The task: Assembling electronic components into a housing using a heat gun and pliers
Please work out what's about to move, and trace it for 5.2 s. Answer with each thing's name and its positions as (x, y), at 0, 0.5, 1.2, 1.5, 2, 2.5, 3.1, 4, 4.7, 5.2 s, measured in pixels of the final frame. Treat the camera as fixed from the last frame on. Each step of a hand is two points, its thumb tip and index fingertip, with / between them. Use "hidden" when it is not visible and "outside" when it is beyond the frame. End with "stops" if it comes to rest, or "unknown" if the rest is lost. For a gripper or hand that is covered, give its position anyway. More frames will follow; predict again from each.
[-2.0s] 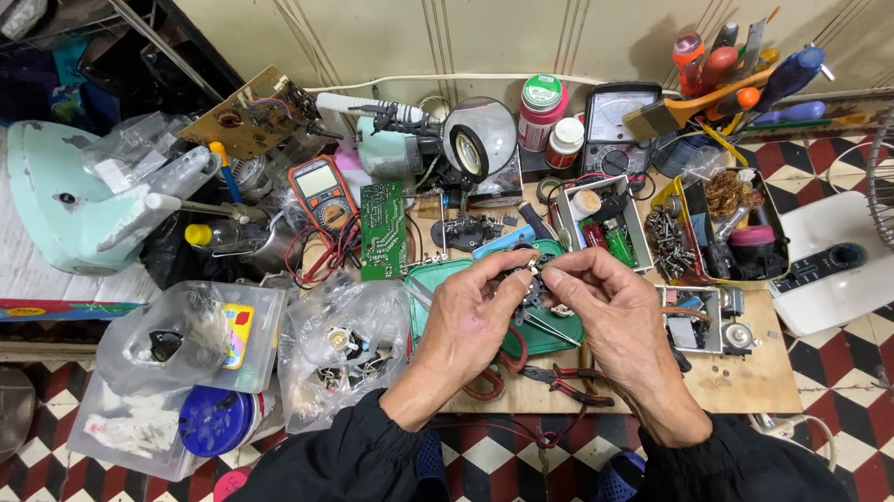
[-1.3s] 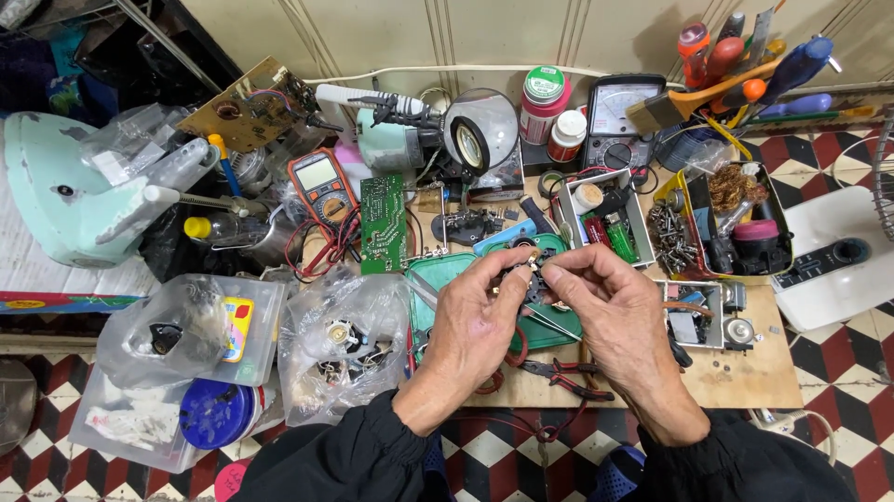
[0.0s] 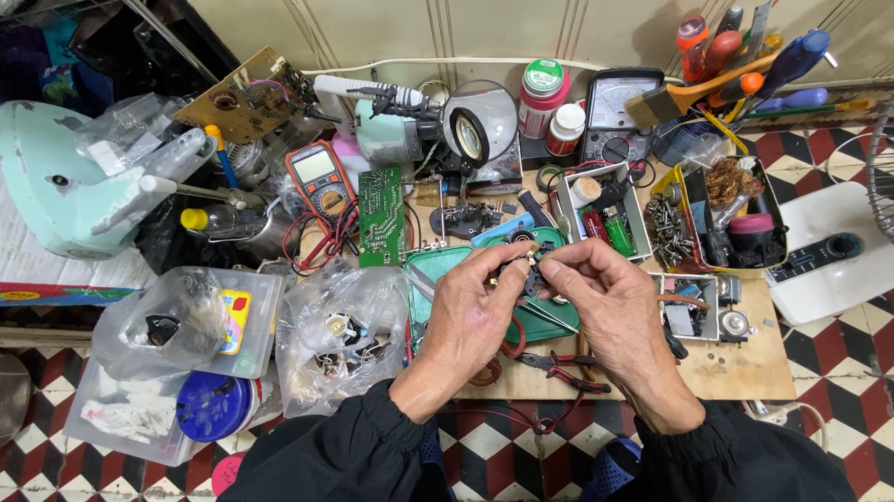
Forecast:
small black switch component with brass contacts: (531, 273) (530, 274) (531, 280) (534, 274) (446, 246) (350, 262) (333, 305) (374, 355) (540, 435) (655, 472)
green-handled utility knife: hidden hidden hidden hidden (477, 318) (477, 318) (477, 318) (481, 316) (785, 386) outside
left hand: (519, 267)/(530, 243) (522, 269)/(533, 241) (523, 274)/(532, 252) (520, 266)/(528, 243) (437, 230)/(445, 204) (337, 254)/(343, 223) (312, 299)/(327, 269) (358, 340)/(383, 313) (530, 422)/(550, 390) (653, 474)/(673, 448)
right hand: (545, 266)/(542, 260) (546, 266)/(542, 261) (545, 271)/(543, 266) (557, 259)/(556, 257) outside outside (576, 382)/(564, 372) (511, 357)/(511, 356) (764, 498)/(729, 406) outside/(813, 491)

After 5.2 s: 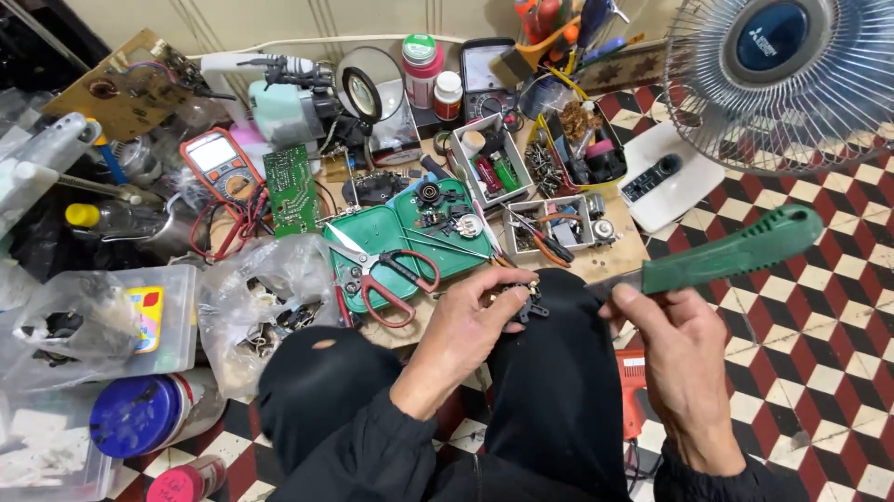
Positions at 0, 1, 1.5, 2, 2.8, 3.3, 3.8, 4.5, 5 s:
small black switch component with brass contacts: (527, 300) (493, 266) (498, 278) (495, 308) stops
green-handled utility knife: (715, 259) (602, 288) (616, 295) (661, 274) (628, 318) (621, 305) (611, 301) (607, 316) (605, 308)
left hand: (524, 297)/(537, 282) (486, 258)/(495, 245) (498, 271)/(501, 251) (497, 309)/(504, 299) stops
right hand: (627, 296)/(624, 287) (631, 297)/(637, 274) (607, 322)/(623, 315) (574, 300)/(596, 270) (530, 321)/(538, 307) (531, 324)/(533, 313) (526, 320)/(530, 312) (517, 320)/(522, 318) (520, 314)/(523, 312)

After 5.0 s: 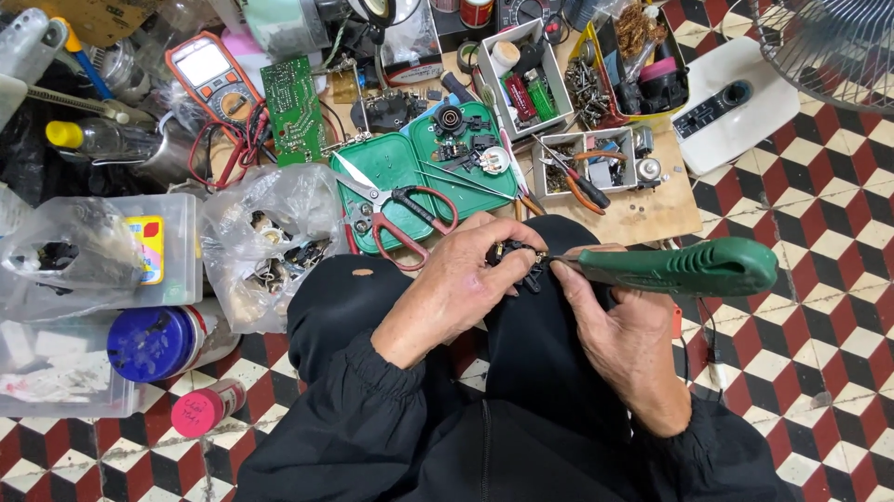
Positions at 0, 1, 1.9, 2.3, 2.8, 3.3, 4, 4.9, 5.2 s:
green-handled utility knife: (665, 268) (661, 280) (657, 282) (660, 280) (669, 279) (664, 280) (657, 290) (647, 290) (650, 285)

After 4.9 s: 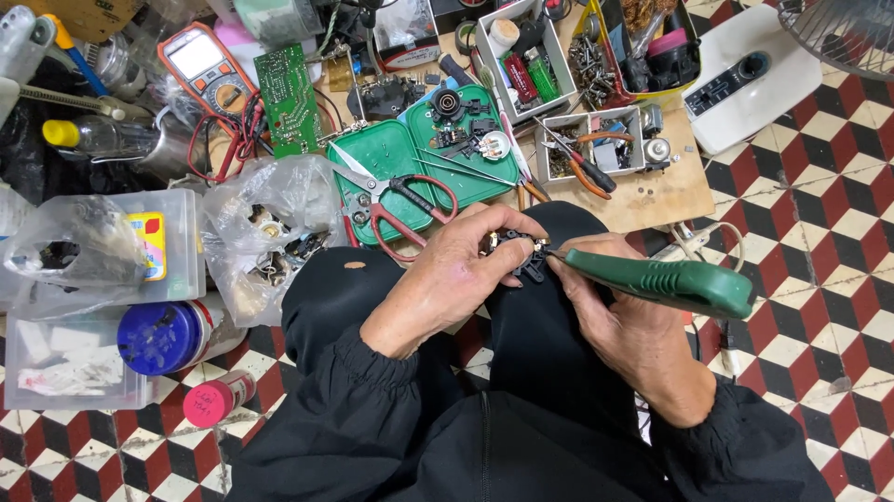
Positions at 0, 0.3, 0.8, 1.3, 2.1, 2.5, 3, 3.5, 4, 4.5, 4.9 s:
green-handled utility knife: (651, 278) (654, 272) (647, 272) (645, 273) (642, 243) (659, 250) (645, 267) (643, 269) (656, 253) (658, 238) (661, 242)
right hand: (557, 266)/(560, 269) (556, 257)/(562, 258) (552, 259)/(560, 261) (551, 263)/(557, 264) (555, 258)/(556, 255) (558, 259)/(561, 262) (560, 263)/(554, 267) (562, 262)/(556, 270) (560, 262)/(558, 263) (560, 251)/(560, 251) (560, 251)/(557, 252)

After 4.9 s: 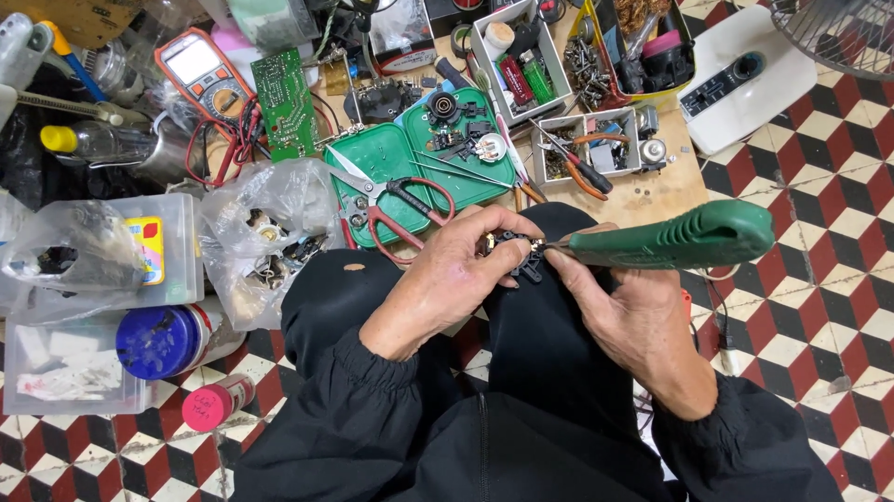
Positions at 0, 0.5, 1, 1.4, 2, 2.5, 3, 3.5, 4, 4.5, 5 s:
green-handled utility knife: (659, 240) (643, 271) (650, 237) (645, 256) (648, 242) (663, 241) (665, 236) (678, 233) (664, 235) (637, 279) (645, 265)
right hand: (558, 250)/(555, 251) (557, 262)/(553, 265) (562, 254)/(563, 267) (557, 262)/(555, 266) (557, 254)/(557, 254) (559, 258)/(558, 268) (564, 253)/(562, 263) (567, 258)/(563, 267) (561, 260)/(560, 260) (558, 263)/(550, 270) (563, 264)/(559, 269)

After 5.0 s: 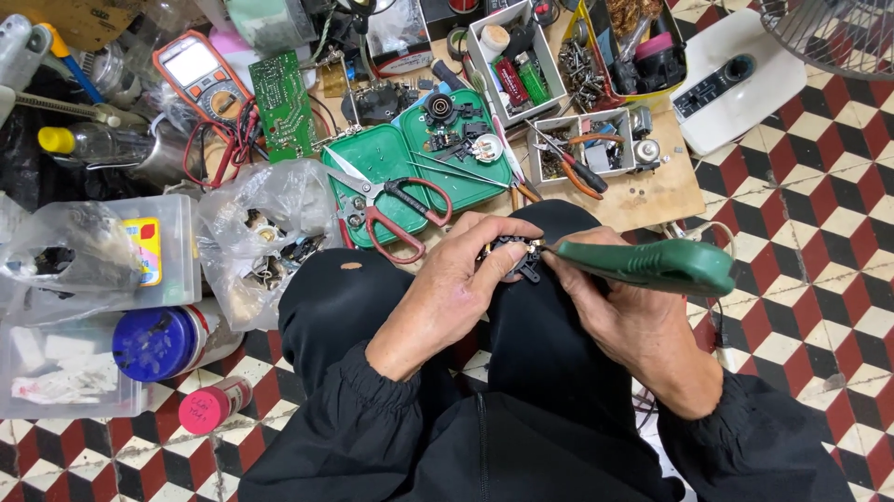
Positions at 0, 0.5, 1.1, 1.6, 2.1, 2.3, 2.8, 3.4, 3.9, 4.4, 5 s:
small black switch component with brass contacts: (515, 258) (516, 259) (516, 260) (516, 260) (516, 262) (516, 262) (517, 265) (493, 251) (423, 267) (378, 274) (370, 263)
green-handled utility knife: (637, 262) (634, 273) (654, 255) (662, 250) (648, 272) (647, 274) (659, 247) (731, 204) (481, 242) (365, 176) (313, 189)
left hand: (515, 245)/(535, 228) (514, 246)/(534, 229) (518, 248)/(536, 230) (518, 248)/(536, 231) (518, 249)/(535, 231) (518, 247)/(536, 230) (520, 255)/(537, 236) (493, 248)/(503, 224) (406, 264)/(414, 224) (351, 272)/(376, 230) (347, 262)/(371, 220)
right hand: (557, 263)/(553, 268) (554, 265)/(551, 276) (551, 263)/(554, 269) (555, 260)/(558, 261) (557, 268)/(551, 270) (556, 268)/(549, 270) (557, 263)/(555, 269) (591, 248)/(585, 265) (496, 297)/(502, 302) (420, 230)/(437, 227) (410, 224)/(422, 217)

